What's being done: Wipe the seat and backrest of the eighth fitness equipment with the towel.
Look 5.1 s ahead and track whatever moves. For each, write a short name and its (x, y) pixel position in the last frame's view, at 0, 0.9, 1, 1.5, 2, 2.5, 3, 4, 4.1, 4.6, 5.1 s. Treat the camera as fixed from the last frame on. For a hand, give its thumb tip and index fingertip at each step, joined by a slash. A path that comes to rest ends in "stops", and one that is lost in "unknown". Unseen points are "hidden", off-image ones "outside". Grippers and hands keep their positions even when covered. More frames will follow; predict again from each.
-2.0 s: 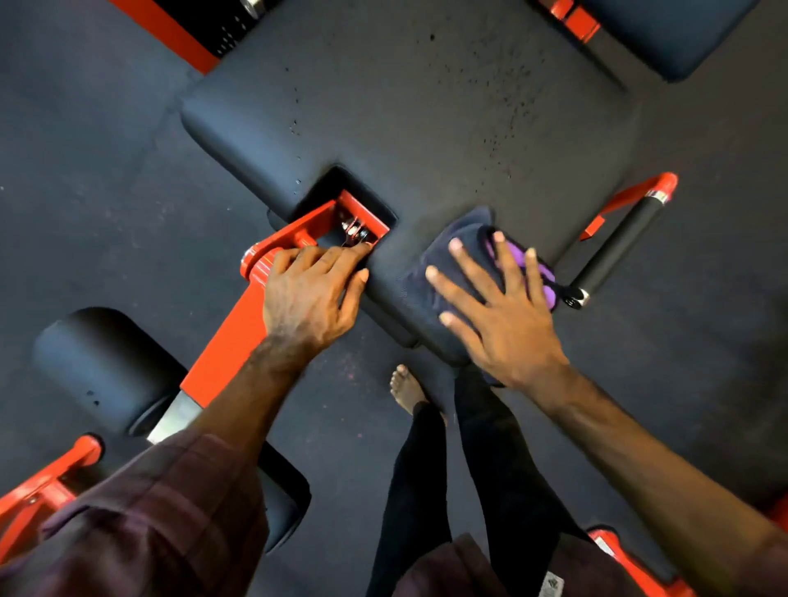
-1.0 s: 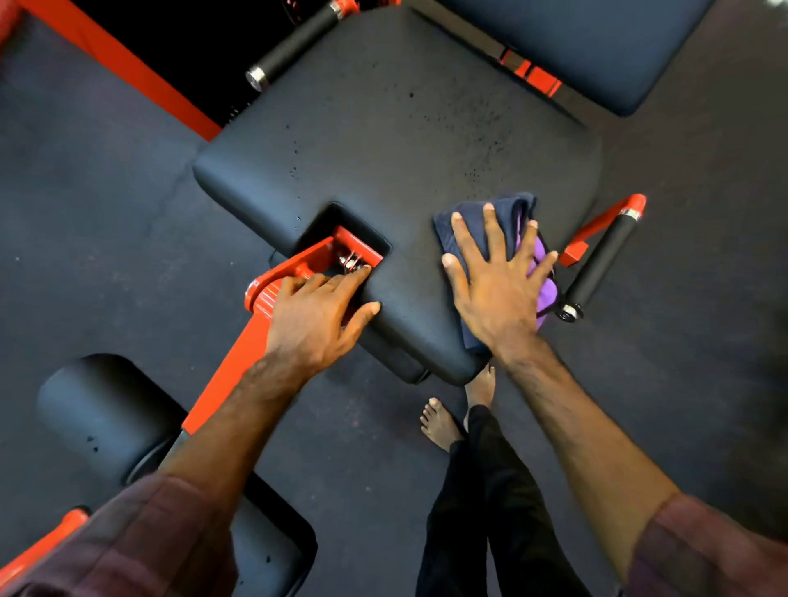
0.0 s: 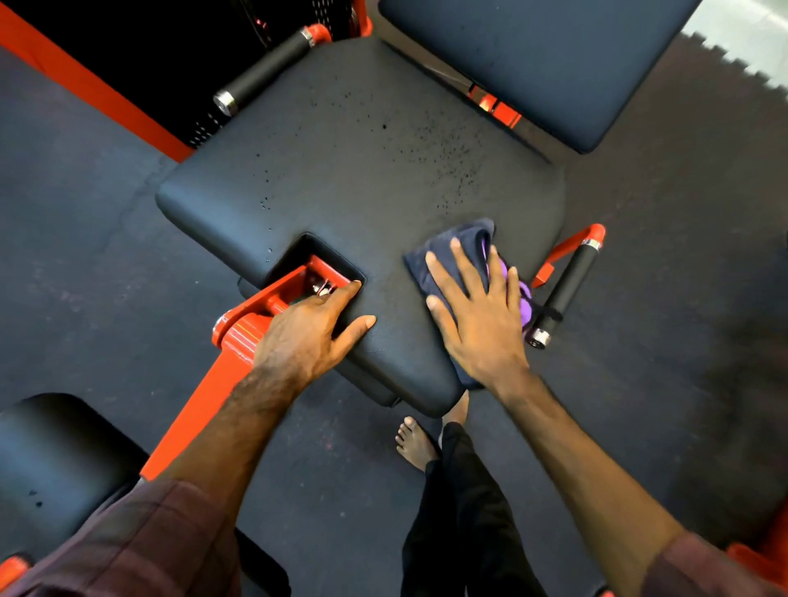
navy and purple towel: (470, 286) (495, 256) (511, 248) (484, 224) (407, 216) (379, 224) (428, 230) (516, 173) (503, 161) (464, 142) (438, 132)
left hand: (369, 319)/(353, 283) (366, 317)/(353, 280) (365, 317)/(353, 279) (367, 315)/(352, 281) (365, 313)/(351, 279) (365, 311)/(349, 280) (369, 294)/(322, 249) (372, 290)/(325, 253) (362, 295)/(323, 249) (346, 296)/(318, 250) (344, 294)/(317, 250)
right hand: (437, 300)/(443, 259) (470, 257)/(474, 220) (486, 242)/(491, 206) (434, 216)/(439, 181) (362, 223)/(360, 183) (357, 254)/(339, 216) (411, 259)/(386, 227) (487, 173)/(485, 139) (470, 149)/(479, 118) (433, 124)/(444, 95) (404, 130)/(407, 94)

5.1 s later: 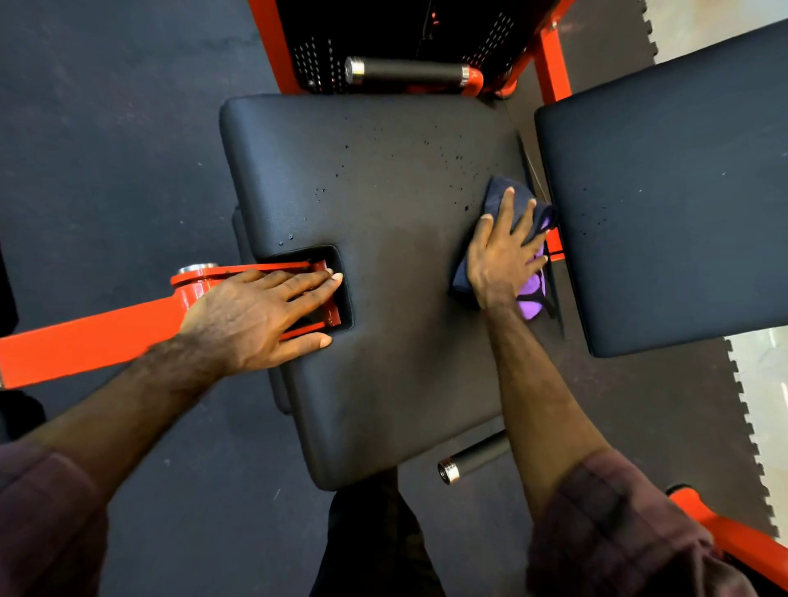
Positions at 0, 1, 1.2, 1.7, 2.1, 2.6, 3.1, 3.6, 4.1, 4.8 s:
navy and purple towel: (504, 249) (469, 246) (502, 249) (498, 194) (502, 189) (491, 147) (459, 148) (446, 172) (463, 195) (412, 211)
left hand: (324, 331)/(331, 270) (325, 330)/(335, 266) (325, 328)/(333, 265) (370, 285)/(326, 258) (381, 289)/(321, 262) stops
right hand: (479, 225)/(504, 198) (450, 243)/(459, 204) (481, 222)/(500, 193) (483, 171)/(500, 143) (487, 168)/(500, 137) (467, 130)/(478, 99) (432, 144)/(428, 103) (430, 176)/(417, 136) (438, 204)/(425, 163) (399, 234)/(375, 199)

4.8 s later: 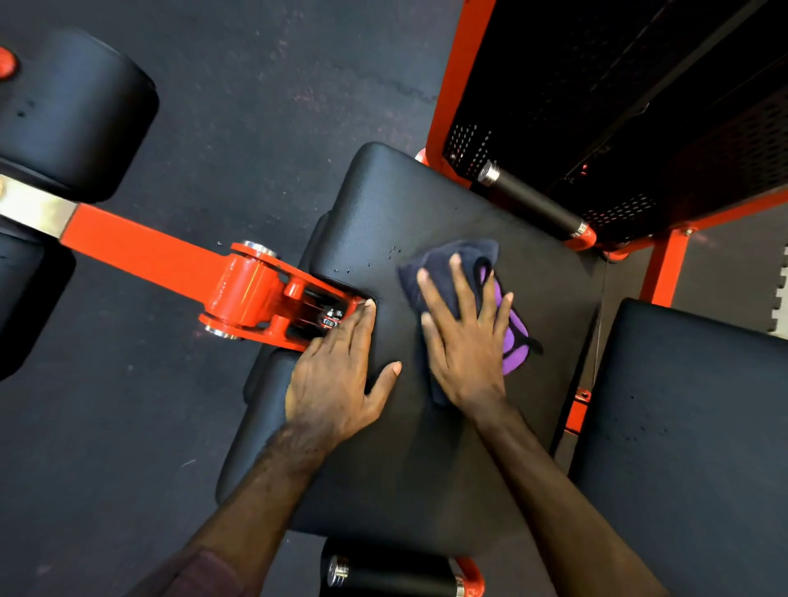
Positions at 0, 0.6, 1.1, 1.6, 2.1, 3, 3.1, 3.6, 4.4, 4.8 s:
navy and purple towel: (461, 314) (461, 334) (469, 285) (482, 248) (459, 230) (393, 211) (374, 250) (357, 235) (359, 205) (362, 195)
left hand: (389, 361)/(360, 304) (389, 361)/(360, 304) (388, 360)/(360, 304) (389, 360)/(359, 303) (389, 361)/(359, 303) (291, 290)/(295, 247) (284, 288)/(283, 238) (268, 246)/(267, 243) stops
right hand: (436, 326)/(436, 284) (428, 326)/(430, 284) (438, 269)/(454, 228) (449, 235)/(467, 197) (423, 219)/(437, 178) (343, 224)/(342, 182) (339, 275)/(326, 234) (318, 274)/(310, 252) (296, 244)/(323, 238) (302, 232)/(327, 225)

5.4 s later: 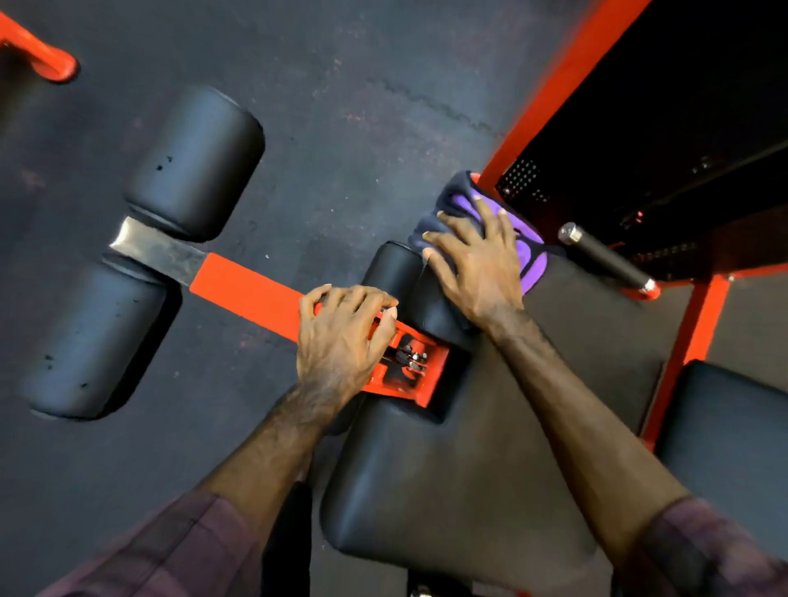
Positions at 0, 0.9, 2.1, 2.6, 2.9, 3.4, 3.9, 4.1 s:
navy and purple towel: (480, 244) (376, 480) (371, 525) (433, 549) (434, 541) (441, 592) outside (476, 593)
left hand: (385, 308)/(386, 304) (376, 369)/(397, 341) (321, 487)/(340, 460) (383, 539)/(404, 524) (386, 544)/(414, 531) (388, 562)/(425, 548) (402, 550)/(440, 552) (398, 555)/(437, 558)
right hand: (429, 255)/(432, 244) (332, 478)/(340, 451) (354, 553)/(344, 535) (423, 583)/(415, 567) (408, 582)/(405, 563) outside/(419, 582) (418, 588)/outside (488, 586)/outside

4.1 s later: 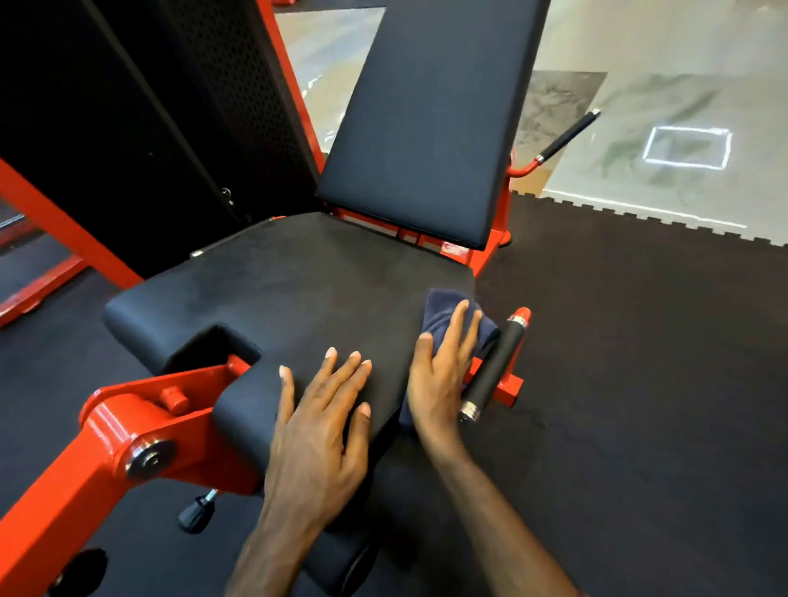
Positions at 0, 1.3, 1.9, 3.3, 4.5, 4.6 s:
navy and purple towel: (447, 345) (471, 281) (465, 286) (383, 241) (287, 222) (285, 221)
left hand: (360, 409)/(364, 364) (401, 333)/(391, 301) (335, 299)/(328, 277) (292, 268)/(286, 257) (220, 275)/(211, 257) (217, 275)/(209, 258)
right hand: (428, 329)/(462, 302) (450, 273)/(465, 268) (432, 267)/(451, 258) (340, 234)/(355, 220) (234, 227)/(246, 235) (238, 223)/(251, 232)

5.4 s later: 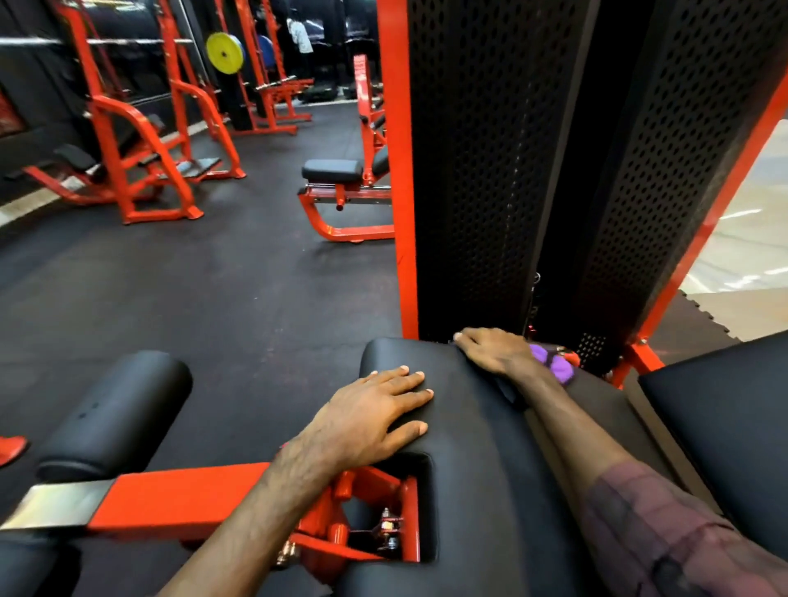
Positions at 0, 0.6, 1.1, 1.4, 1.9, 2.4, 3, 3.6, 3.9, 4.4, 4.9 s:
navy and purple towel: (523, 366) (446, 357) (313, 376) (106, 465) outside outside outside outside outside outside outside
left hand: (424, 419)/(430, 384) (340, 457)/(355, 422) (248, 413)/(263, 404) outside outside outside outside outside outside outside outside
right hand: (456, 335)/(459, 346) (373, 328)/(385, 334) (273, 355)/(270, 342) (53, 424)/(33, 418) outside outside outside outside outside outside outside

